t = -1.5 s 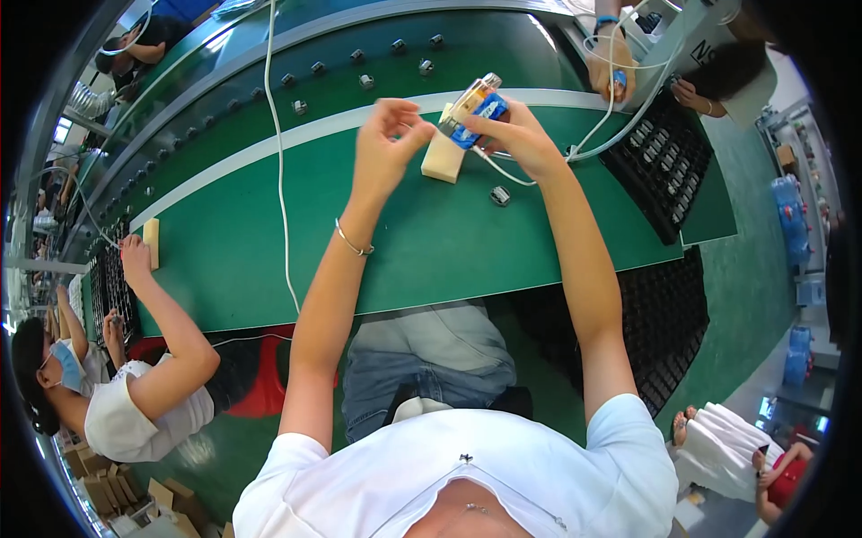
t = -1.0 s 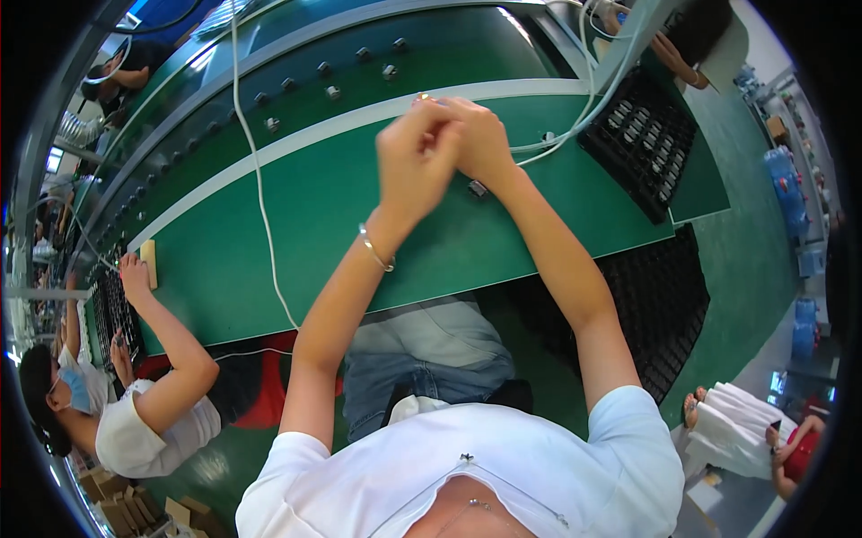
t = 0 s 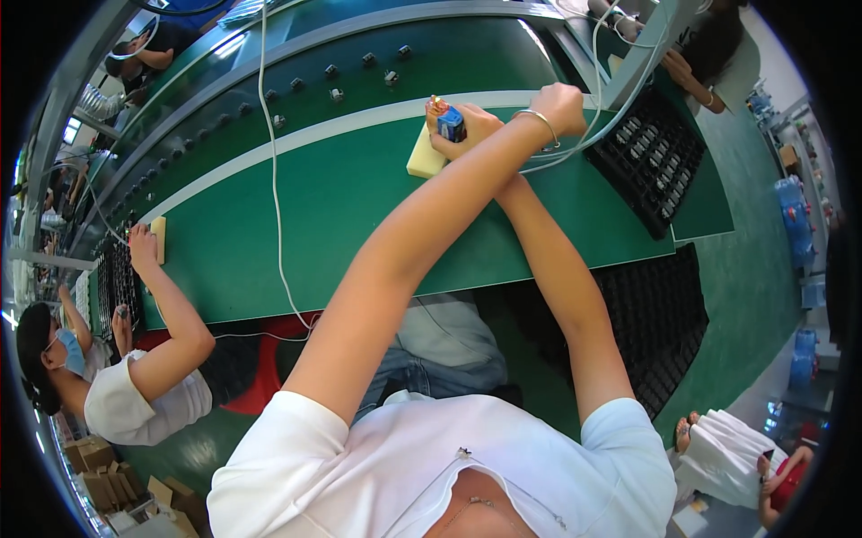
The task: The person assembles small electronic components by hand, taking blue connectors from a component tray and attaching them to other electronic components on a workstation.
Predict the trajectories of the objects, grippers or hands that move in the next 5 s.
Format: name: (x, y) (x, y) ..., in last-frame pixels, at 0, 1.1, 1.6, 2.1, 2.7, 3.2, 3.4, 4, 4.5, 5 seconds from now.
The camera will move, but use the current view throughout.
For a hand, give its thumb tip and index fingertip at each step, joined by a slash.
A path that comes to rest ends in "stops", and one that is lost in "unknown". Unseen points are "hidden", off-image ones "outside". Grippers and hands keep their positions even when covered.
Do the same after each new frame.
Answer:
blue handheld tester with cable: (448, 122) (469, 121) (463, 125) (464, 124) (462, 127) (463, 122) (464, 126) (473, 120) (445, 57) (444, 79)
left hand: (582, 126)/(573, 120) (387, 109)/(396, 119) (377, 110)/(395, 107) (380, 112)/(397, 104) (379, 112)/(393, 108) (376, 112)/(391, 111) (378, 115)/(393, 114) (384, 113)/(397, 112) (379, 120)/(392, 119) (394, 121)/(393, 123)
right hand: (438, 131)/(450, 122) (452, 136)/(470, 118) (447, 140)/(463, 121) (448, 138)/(465, 122) (446, 142)/(462, 124) (448, 139)/(463, 118) (448, 142)/(464, 122) (453, 132)/(467, 116) (438, 68)/(452, 58) (426, 76)/(430, 70)

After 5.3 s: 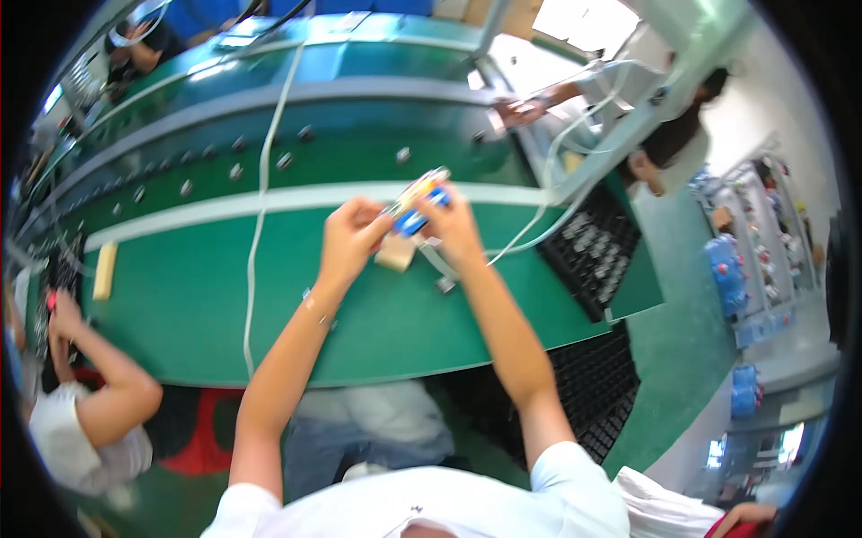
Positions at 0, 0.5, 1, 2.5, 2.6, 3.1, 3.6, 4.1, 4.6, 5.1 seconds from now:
blue handheld tester with cable: (422, 204) (423, 213) (433, 214) (423, 218) (422, 217) (420, 226) (448, 217) (475, 202) (474, 191) (472, 192)
small grey metal component: (389, 214) (397, 220) hidden hidden hidden (405, 236) (412, 252) (430, 300) hidden hidden
left hand: (390, 218)/(385, 216) (398, 221)/(390, 222) (358, 195)/(364, 206) (368, 210)/(375, 217) (370, 211)/(377, 218) (404, 242)/(406, 240) (413, 260)/(408, 259) (423, 308)/(423, 290) (456, 296)/(451, 265) (405, 319)/(385, 304)
right hand: (415, 199)/(414, 188) (417, 208)/(409, 202) (420, 219)/(437, 191) (409, 232)/(424, 207) (408, 232)/(423, 207) (407, 236)/(415, 224) (440, 225)/(436, 211) (464, 203)/(463, 195) (461, 191)/(462, 189) (464, 190)/(465, 186)

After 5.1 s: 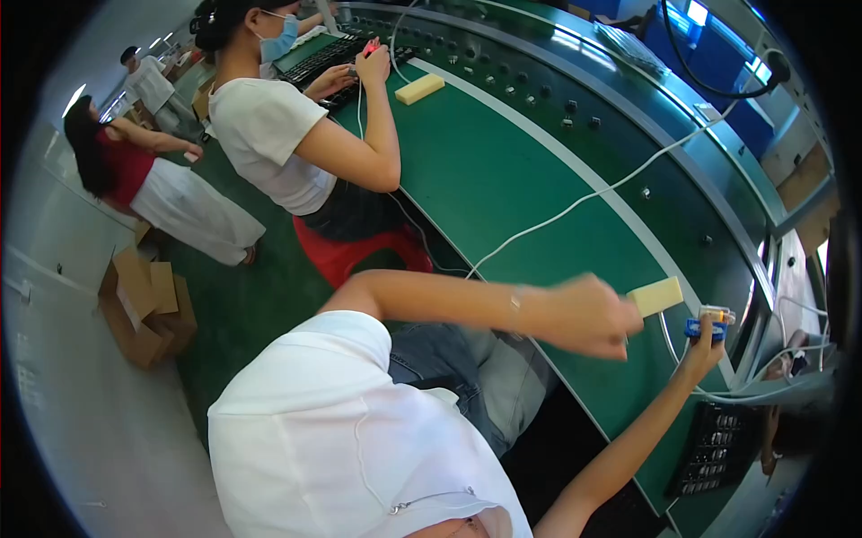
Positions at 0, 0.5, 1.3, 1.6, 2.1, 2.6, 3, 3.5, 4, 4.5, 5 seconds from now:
blue handheld tester with cable: (708, 324) (704, 324) (682, 300) (689, 308) (692, 311) (696, 311) (685, 309) (684, 310) (678, 302) stops
left hand: (614, 346)/(617, 322) (461, 123)/(442, 119) (692, 478)/(697, 476) (717, 432)/(720, 431) (731, 468)/(738, 460) (672, 287)/(669, 277) (669, 299)/(663, 290) (661, 250)/(660, 261) (659, 255)/(658, 267) stops
right hand: (707, 317)/(708, 315) (702, 314)/(704, 311) (679, 300)/(690, 303) (680, 303)/(694, 305) (685, 300)/(700, 301) (701, 307)/(700, 300) (686, 303)/(680, 298) (676, 301)/(685, 304) (664, 299)/(678, 304) stops

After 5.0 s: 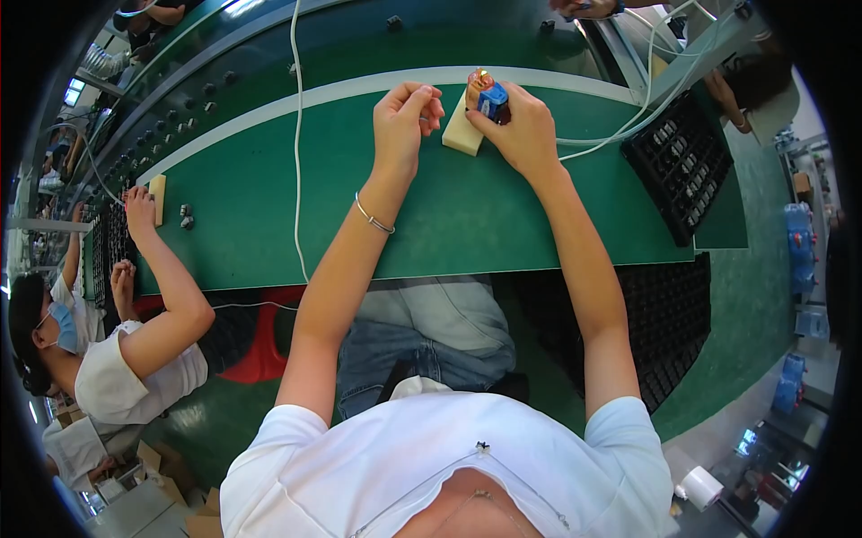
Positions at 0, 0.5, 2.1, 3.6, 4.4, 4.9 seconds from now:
blue handheld tester with cable: (489, 98) (487, 94) (520, 81) (538, 76) (512, 90) (491, 96)
small grey metal component: hidden hidden hidden (470, 61) (482, 97) hidden
right hand: (472, 113)/(491, 95) (469, 104)/(484, 81) (509, 77)/(523, 60) (539, 63)/(523, 59) (507, 85)/(499, 87) (473, 108)/(493, 91)

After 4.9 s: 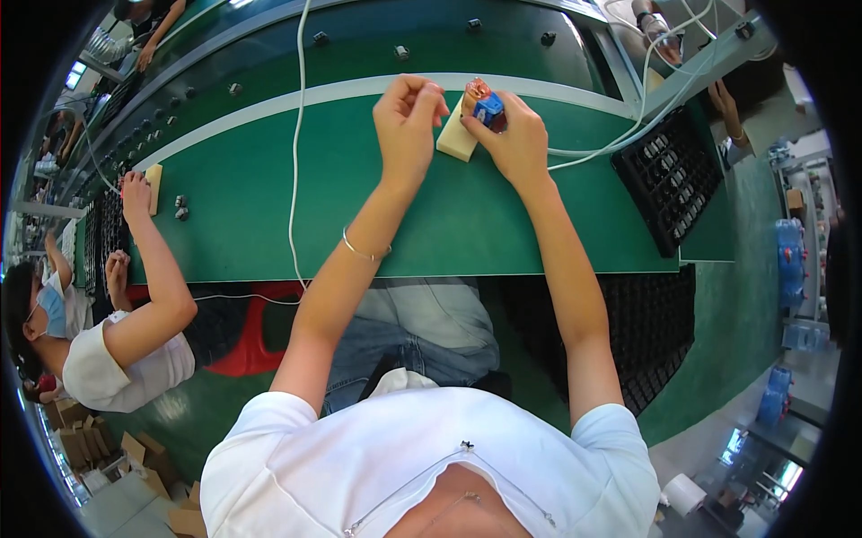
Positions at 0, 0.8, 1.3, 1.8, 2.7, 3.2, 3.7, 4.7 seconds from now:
blue handheld tester with cable: (485, 106) (469, 103) (473, 107) (482, 108) (479, 47) (483, 80) (504, 98) (503, 107)
small grey metal component: hidden hidden hidden (737, 264) (418, 89) (433, 86) (466, 101) hidden
left hand: (437, 89)/(445, 97) (670, 211)/(675, 205) (686, 232)/(686, 225) (718, 260)/(733, 245) (420, 93)/(421, 87) (434, 96)/(428, 87) (469, 116)/(463, 108) (606, 159)/(587, 148)
right hand: (466, 117)/(487, 102) (463, 120)/(481, 104) (461, 118)/(477, 102) (464, 116)/(483, 104) (462, 57)/(474, 45) (464, 66)/(466, 68) (504, 86)/(490, 91) (491, 112)/(500, 94)

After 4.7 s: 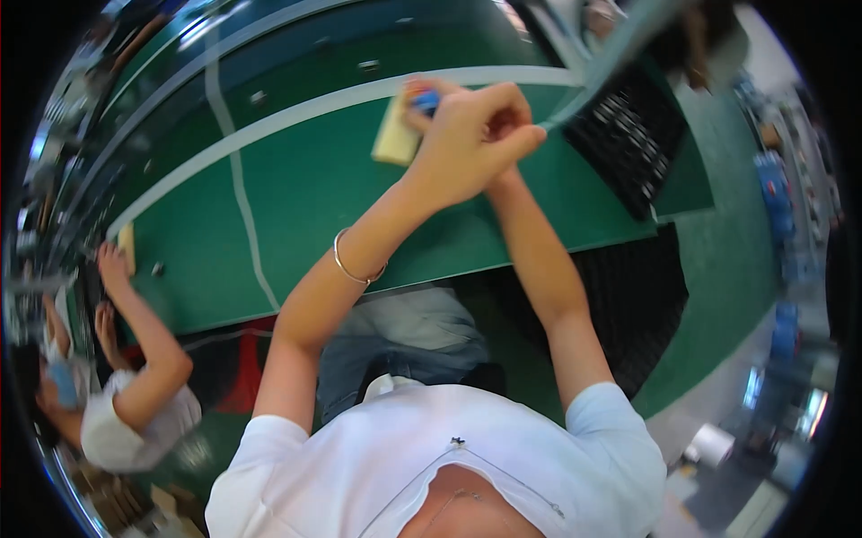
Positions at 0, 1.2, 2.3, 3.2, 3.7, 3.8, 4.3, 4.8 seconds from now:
blue handheld tester with cable: (424, 101) (413, 100) (404, 31) (414, 85) (418, 87) (419, 86) (415, 105) (416, 104)
small grey metal component: hidden (688, 195) (335, 84) (381, 100) (388, 96) (392, 95) hidden hidden
left hand: (536, 130)/(515, 123) (680, 203)/(686, 186) (327, 89)/(334, 81) (378, 102)/(374, 102) (383, 101)/(384, 101) (374, 95)/(376, 95) (344, 94)/(357, 93) (341, 96)/(354, 95)
right hand: (413, 110)/(419, 88) (393, 113)/(410, 95) (389, 44)/(407, 39) (398, 84)/(400, 84) (406, 85)/(408, 90) (410, 88)/(411, 89) (397, 122)/(413, 92) (398, 122)/(414, 94)

